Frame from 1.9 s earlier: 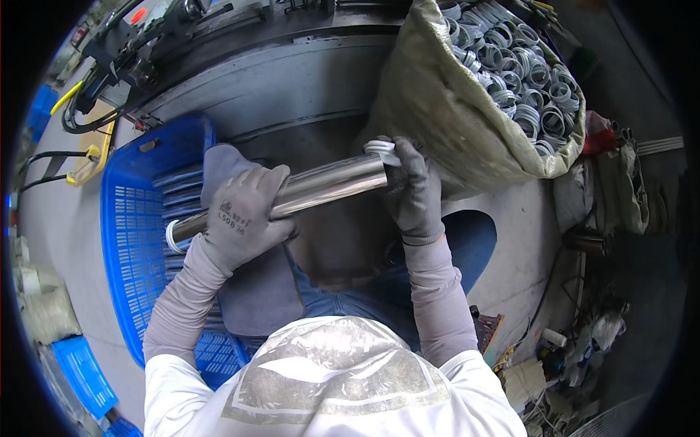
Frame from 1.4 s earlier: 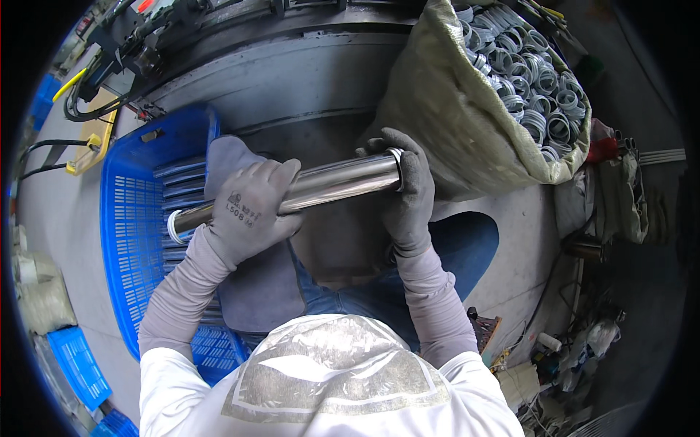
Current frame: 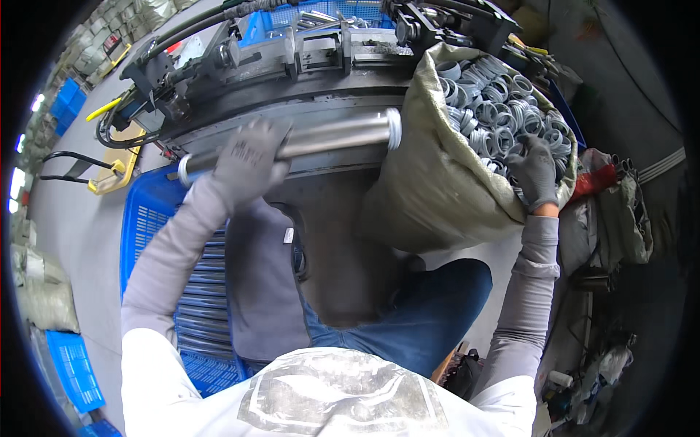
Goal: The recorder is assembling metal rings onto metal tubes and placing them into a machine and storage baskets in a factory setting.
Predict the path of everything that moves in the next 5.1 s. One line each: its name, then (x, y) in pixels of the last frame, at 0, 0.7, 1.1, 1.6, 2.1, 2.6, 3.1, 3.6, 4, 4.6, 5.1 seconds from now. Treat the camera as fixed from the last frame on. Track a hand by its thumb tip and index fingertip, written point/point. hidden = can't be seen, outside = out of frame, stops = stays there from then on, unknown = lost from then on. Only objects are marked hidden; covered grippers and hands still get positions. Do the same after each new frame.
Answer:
shiny metal tube: (287, 143) (304, 34) stops
light gray threaded ring: (393, 128) (399, 30) stops
woven sack of gray rings: (479, 147) (479, 147) (477, 157) (467, 154) (473, 150) (467, 149) (470, 148) (478, 148) (469, 142) (464, 146) (465, 147)
left hand: (282, 160)/(289, 120) (305, 37)/(312, 23) (426, 86)/(436, 52) (488, 89)/(492, 58) (455, 132)/(469, 123) (412, 155)/(425, 148) (421, 136)/(431, 132) (453, 163)/(467, 144) (421, 176)/(431, 159) (398, 125)/(379, 131) (370, 113)/(381, 119)
right hand: (509, 155)/(518, 137) (520, 179)/(528, 160) (572, 128)/(583, 132) (511, 128)/(515, 116) (508, 188)/(507, 161) (490, 220)/(497, 207) (497, 200)/(504, 192) (503, 207)/(498, 199) (478, 207)/(483, 187) (477, 227)/(488, 211) (473, 236)/(482, 216)

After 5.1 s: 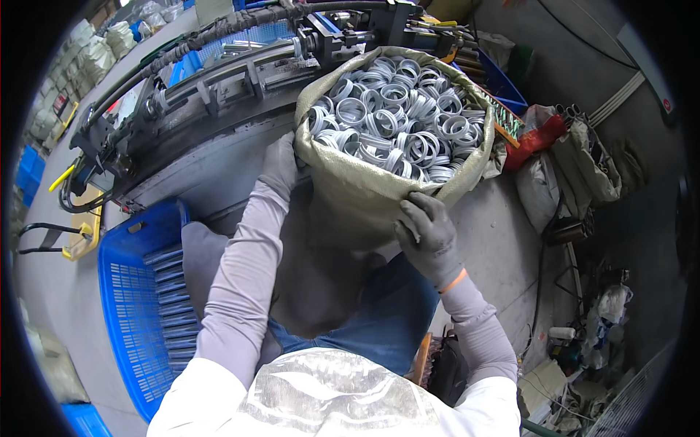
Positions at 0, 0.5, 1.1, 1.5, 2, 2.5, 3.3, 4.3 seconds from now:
woven sack of gray rings: (392, 137) (388, 137) (384, 155) (386, 145) (388, 141) (394, 139) (399, 130) (397, 134)
left hand: (287, 129)/(299, 132) (333, 74)/(314, 74) (324, 99)/(331, 92) (293, 91)/(293, 90) (304, 107)/(303, 99) (415, 128)/(414, 96) (469, 200)/(467, 193) (425, 187)/(427, 175)
right hand: (406, 222)/(407, 201) (430, 46)/(435, 37) (415, 64)/(414, 64) (437, 47)/(441, 52) (465, 93)/(466, 95) (495, 104)/(501, 110) (487, 105)/(488, 102) (480, 147)/(479, 158)

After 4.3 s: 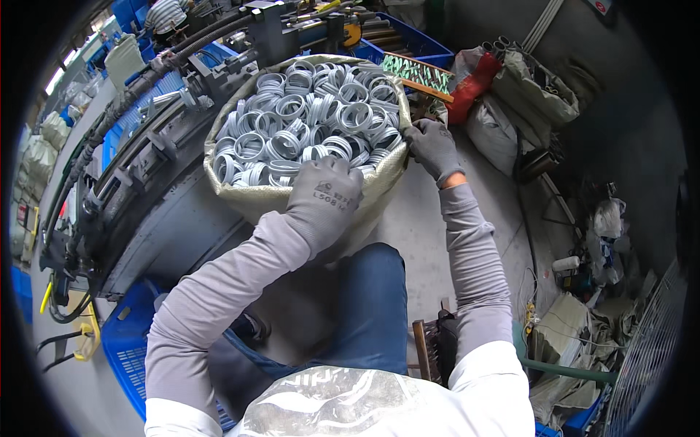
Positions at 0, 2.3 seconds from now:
left hand: (351, 190)/(350, 177) (230, 114)/(230, 117)
right hand: (404, 122)/(410, 132) (325, 54)/(323, 53)

